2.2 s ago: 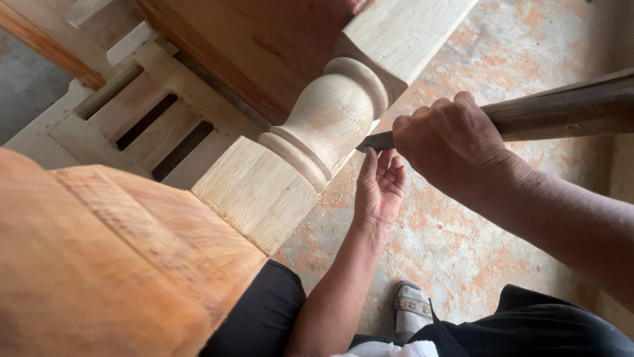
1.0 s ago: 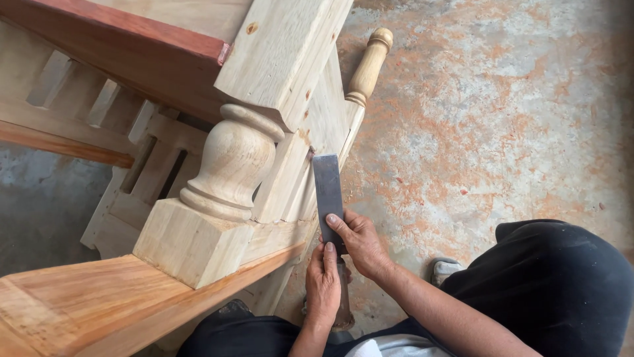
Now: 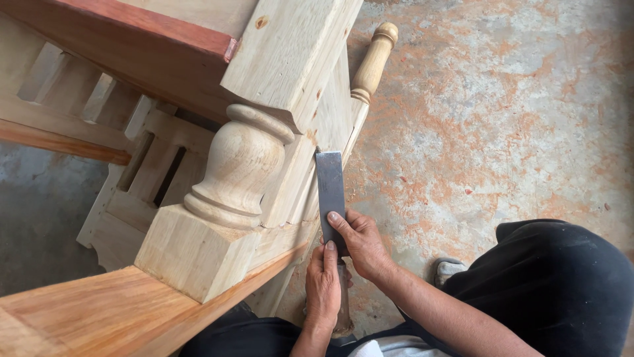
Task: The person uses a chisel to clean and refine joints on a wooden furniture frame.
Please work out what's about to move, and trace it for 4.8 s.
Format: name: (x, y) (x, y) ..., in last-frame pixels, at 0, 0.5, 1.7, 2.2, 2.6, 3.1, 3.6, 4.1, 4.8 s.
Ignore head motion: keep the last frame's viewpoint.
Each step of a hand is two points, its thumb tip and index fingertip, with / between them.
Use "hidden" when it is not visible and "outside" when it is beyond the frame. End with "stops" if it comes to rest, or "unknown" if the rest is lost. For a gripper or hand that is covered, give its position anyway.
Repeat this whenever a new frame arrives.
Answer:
wide chisel with dark wooden handle: (336, 241) (334, 232) (378, 223) (355, 220) (353, 219) (347, 217) (341, 196) (375, 206) (387, 207)
left hand: (329, 243)/(343, 253) (327, 233)/(340, 242) (320, 191)/(326, 176) (336, 180)/(348, 178) (334, 180)/(347, 178) (332, 179)/(344, 179) (334, 178)/(326, 167) (362, 191)/(332, 171) (363, 195)/(351, 170)
right hand: (334, 215)/(326, 222) (330, 211)/(324, 214) (365, 201)/(362, 212) (345, 199)/(341, 205) (344, 198)/(337, 202) (339, 197)/(333, 195) (334, 183)/(328, 182) (380, 175)/(373, 183) (391, 171)/(389, 179)

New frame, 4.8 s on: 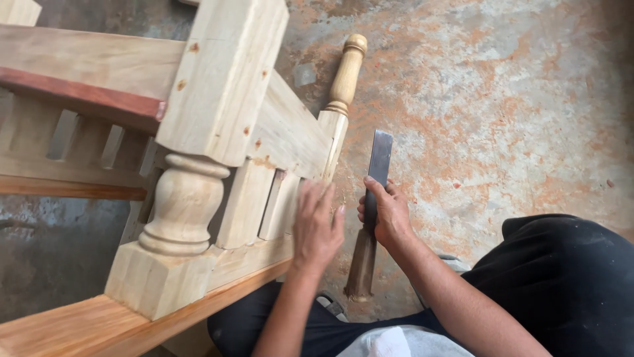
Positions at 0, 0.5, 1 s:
left hand: (343, 206)/(330, 184) (332, 231)/(324, 213) (326, 199)/(284, 170)

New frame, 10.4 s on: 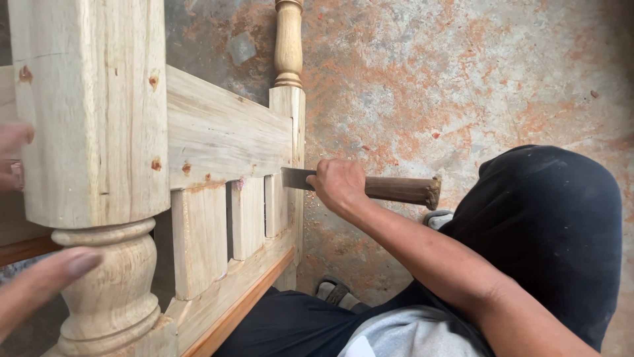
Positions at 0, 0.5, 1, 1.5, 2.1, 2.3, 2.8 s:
wide chisel with dark wooden handle: (361, 185) (369, 185) (367, 188) (373, 180) (364, 183) (363, 174) (367, 183)
right hand: (308, 181)/(328, 183) (318, 180)/(340, 181) (314, 186)/(333, 186) (324, 172)/(344, 171) (313, 177)/(332, 178) (318, 166)/(332, 167) (317, 176)/(333, 172)

